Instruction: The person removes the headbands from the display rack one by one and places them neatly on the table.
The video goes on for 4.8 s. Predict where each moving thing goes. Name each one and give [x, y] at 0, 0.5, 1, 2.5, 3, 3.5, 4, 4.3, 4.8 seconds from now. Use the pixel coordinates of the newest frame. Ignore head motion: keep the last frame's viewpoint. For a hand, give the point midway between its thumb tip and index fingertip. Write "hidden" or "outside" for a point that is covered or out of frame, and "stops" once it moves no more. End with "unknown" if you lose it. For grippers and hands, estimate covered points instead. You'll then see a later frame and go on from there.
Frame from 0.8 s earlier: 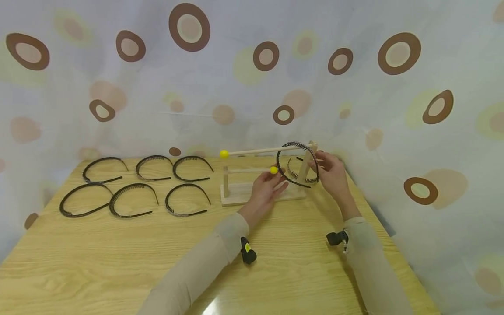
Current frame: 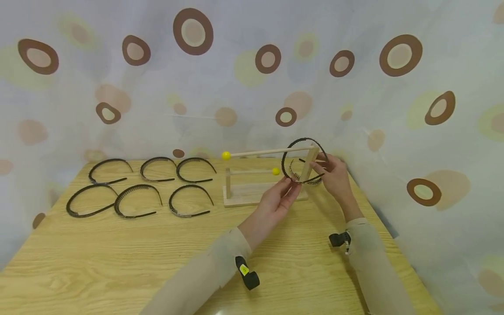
black toothed headband: [304, 161] [266, 163] [224, 158] [235, 168] [239, 173] stops
black wavy-comb headband: [306, 171] [306, 171] [306, 171] [306, 171] [306, 171] [306, 171] [306, 171] [306, 171] [321, 172]
wooden display rack with yellow ball tips: [270, 177] [271, 176] [270, 176] [309, 174] stops
left hand: [293, 177] [257, 179] [216, 172] [231, 173] [229, 172] [240, 171] [304, 192] [324, 190] [330, 182]
right hand: [315, 159] [314, 158] [314, 159] [353, 157] stops

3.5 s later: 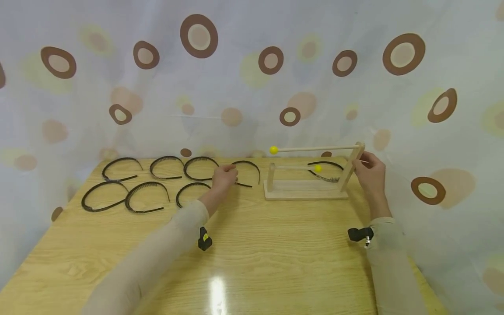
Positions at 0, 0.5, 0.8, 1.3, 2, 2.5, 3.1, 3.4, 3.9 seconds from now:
black wavy-comb headband: [327, 171] [327, 171] [327, 171] [325, 171] [319, 173] [316, 188] [309, 187] [312, 188] hidden
left hand: [244, 170] [307, 191] [327, 189] [334, 181] [328, 185] [324, 200] [328, 197] [330, 196] unknown

